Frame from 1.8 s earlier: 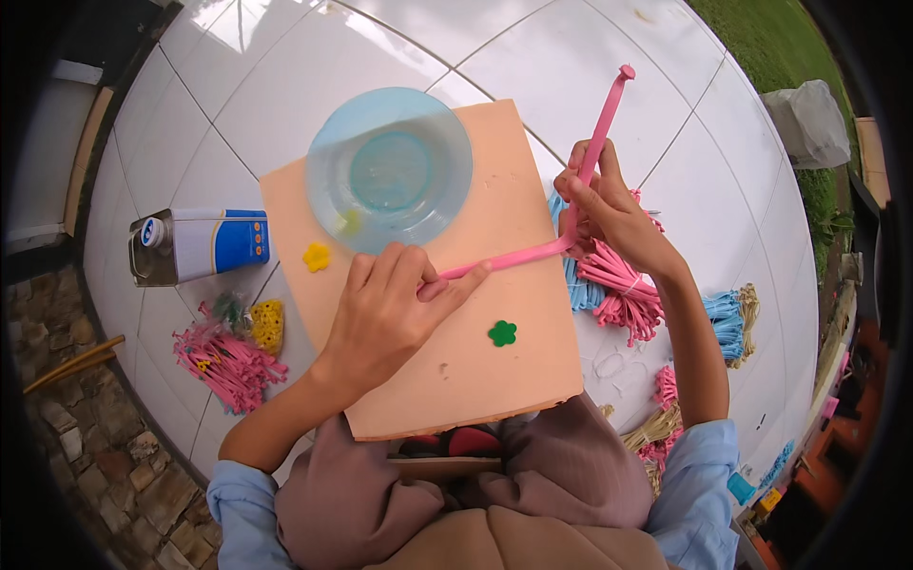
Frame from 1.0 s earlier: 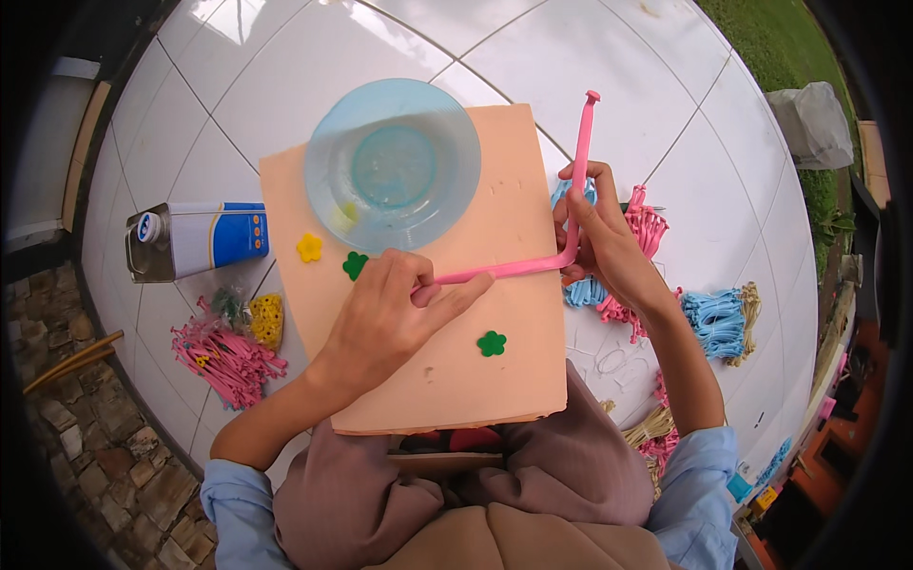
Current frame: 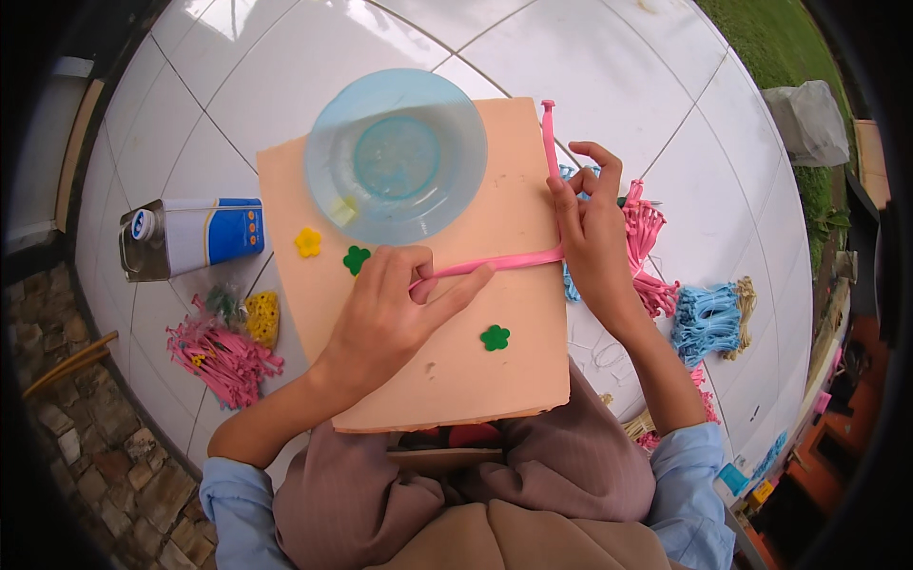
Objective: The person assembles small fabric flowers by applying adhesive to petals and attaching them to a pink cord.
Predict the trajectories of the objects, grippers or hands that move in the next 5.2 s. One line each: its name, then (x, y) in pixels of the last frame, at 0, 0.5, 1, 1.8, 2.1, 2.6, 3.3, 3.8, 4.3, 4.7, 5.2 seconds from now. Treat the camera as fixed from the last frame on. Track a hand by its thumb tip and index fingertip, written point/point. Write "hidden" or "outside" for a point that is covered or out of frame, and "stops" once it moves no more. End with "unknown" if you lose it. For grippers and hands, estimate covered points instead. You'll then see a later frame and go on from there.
pink rubber strap: (539, 256) (516, 262) (509, 262) (488, 265) (513, 264) (478, 271) (471, 270) (475, 270) (517, 261) stops
translucent blue plate: (395, 157) (395, 157) (395, 157) (396, 155) (442, 155) (476, 153) stops
left hand: (412, 295)/(480, 263) (424, 294)/(485, 263) (429, 289)/(487, 262) (441, 289)/(490, 264) (449, 293)/(499, 268) (444, 302)/(487, 272) (445, 299)/(482, 272) (443, 298)/(485, 270) (436, 288)/(487, 261) stops
right hand: (549, 182)/(571, 155) (554, 243)/(527, 261) (559, 254)/(525, 262) (500, 200)/(451, 162) (529, 218)/(487, 188) (501, 269)/(465, 164) (494, 261)/(483, 212) (498, 267)/(501, 212) (566, 288)/(542, 263) (560, 287)/(540, 263) (565, 285)/(547, 265)

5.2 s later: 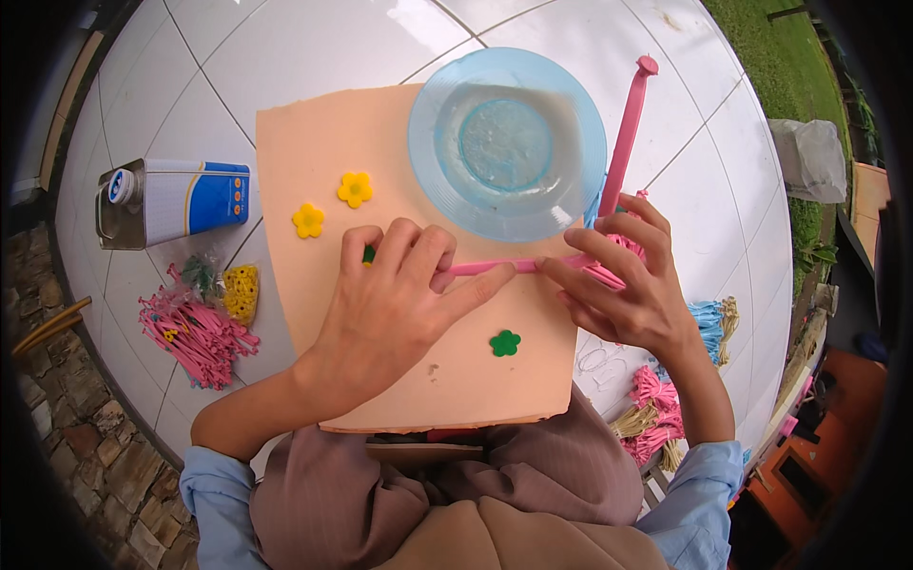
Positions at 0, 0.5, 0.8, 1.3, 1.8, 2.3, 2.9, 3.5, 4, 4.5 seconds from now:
pink rubber strap: (528, 265) (550, 261) (631, 391) hidden outside outside outside outside (558, 270) (516, 238)
left hand: (443, 286)/(499, 264) (431, 283)/(491, 258) (467, 367)/(535, 377) outside outside outside outside outside (458, 277)/(497, 260) (416, 267)/(470, 238)
right hand: (572, 291)/(561, 269) (585, 257)/(635, 222) (687, 376)/(767, 336) unknown

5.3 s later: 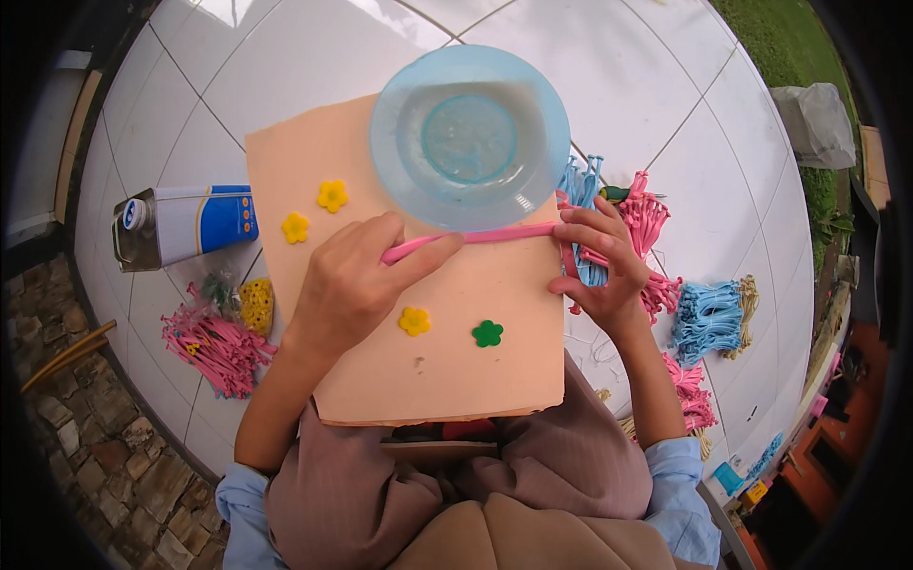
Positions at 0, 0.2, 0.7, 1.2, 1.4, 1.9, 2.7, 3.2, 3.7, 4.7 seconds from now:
pink rubber strap: (496, 234) (502, 233) (498, 234) (501, 233) (501, 234) (512, 235) (506, 234) (529, 229) (525, 230) (520, 232)
left hand: (411, 270)/(450, 237) (429, 281)/(459, 236) (424, 278)/(471, 235) (439, 283)/(463, 235) (439, 281)/(466, 234) (438, 280)/(467, 236) (436, 276)/(470, 234) (431, 274)/(473, 235) (431, 272)/(474, 234) (438, 268)/(480, 231)
right hand: (540, 293)/(595, 228) (551, 271)/(538, 246) (559, 266)/(518, 239) (558, 265)/(524, 235) (556, 266)/(523, 235) (551, 257)/(536, 228) (532, 241)/(537, 227) (568, 211)/(576, 199) (529, 227)/(519, 185) (521, 230)/(512, 183)

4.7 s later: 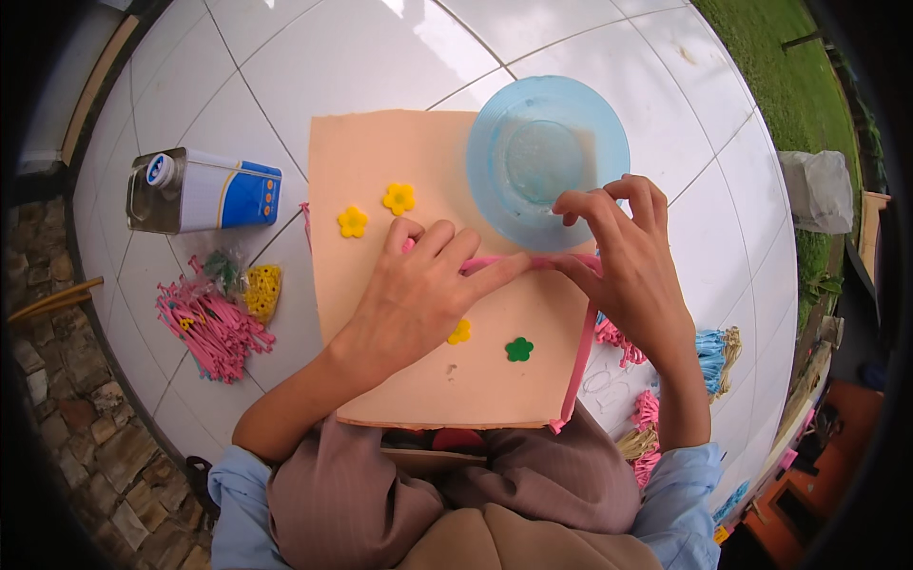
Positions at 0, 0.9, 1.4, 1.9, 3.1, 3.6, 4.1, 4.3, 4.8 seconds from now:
pink rubber strap: (549, 261) (563, 259) (593, 297) hidden (294, 225) (265, 381) stops
pink rubber strap: (305, 221) (305, 221) (305, 221) (305, 221) (341, 234) (145, 359) (228, 408) (247, 438) (198, 362)
left hand: (474, 283)/(520, 255) (471, 283)/(517, 254) (515, 331)/(544, 315) unknown
right hand: (557, 260)/(560, 218) (588, 282)/(594, 250) (628, 314)/(649, 292) unknown

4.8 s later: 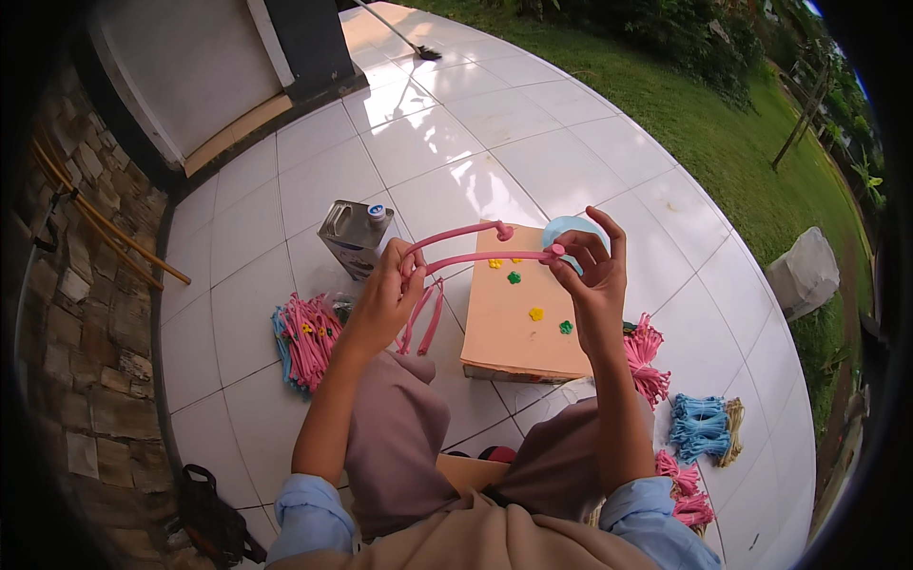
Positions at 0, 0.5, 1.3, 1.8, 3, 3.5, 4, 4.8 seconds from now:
pink rubber strap: (449, 256) (432, 280) (416, 275) (436, 277) (460, 273) (455, 262) (476, 267) (482, 276)
small yellow flower: (536, 313) (536, 313) (535, 312) (529, 317) (499, 288) (534, 266) (523, 259) (505, 267)
left hand: (417, 268)/(404, 266) (455, 285)/(421, 280) (444, 273)/(411, 287) (465, 274)/(432, 285) (492, 294)/(454, 293) (468, 262)/(455, 268) (485, 274)/(474, 284) (500, 281)/(487, 278)
right hand: (549, 260)/(581, 213) (566, 261)/(596, 218) (547, 321)/(542, 299) (537, 318)/(538, 293) (511, 290)/(538, 259) (543, 264)/(575, 240) (534, 262)/(564, 232) (522, 267)/(550, 236)

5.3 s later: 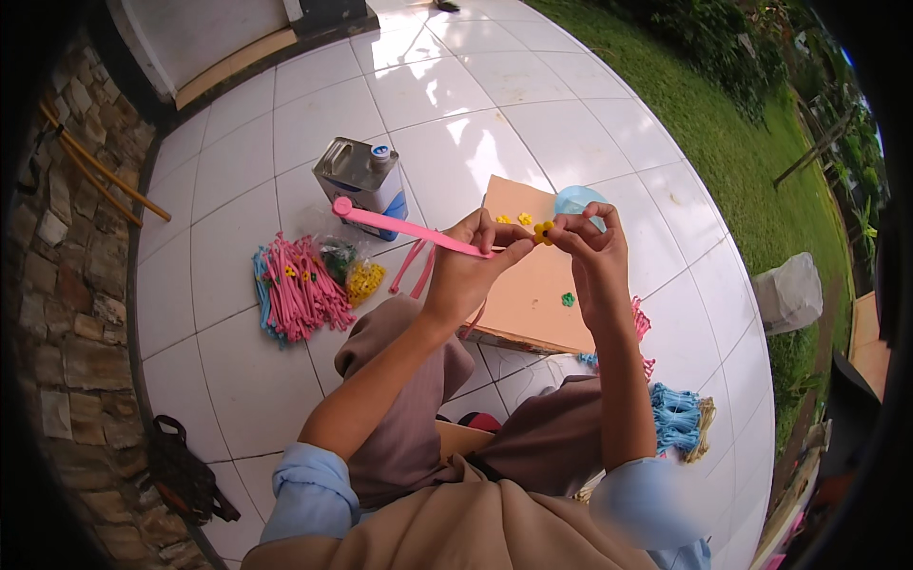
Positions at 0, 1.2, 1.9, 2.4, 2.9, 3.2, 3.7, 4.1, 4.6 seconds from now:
pink rubber strap: (482, 251) (491, 255) (428, 169) (431, 232) (441, 245) (396, 195) (456, 219) (515, 246) (526, 251)
small yellow flower: (544, 232) (547, 216) (442, 107) hidden hidden hidden hidden hidden hidden
left hand: (527, 243)/(488, 246) (531, 235)/(499, 257) (435, 136)/(400, 143) (410, 185)/(384, 183) (428, 259)/(430, 239) (398, 206)/(404, 212) (452, 221)/(454, 219) (485, 248)/(468, 243) (504, 244)/(480, 256)
right hand: (555, 232)/(584, 212) (547, 212)/(589, 190) (448, 263)/(477, 210) (462, 285)/(471, 236) (494, 241)/(500, 213) (485, 306)/(480, 260) (518, 335)/(503, 291) (580, 258)/(617, 222) (594, 253)/(627, 225)

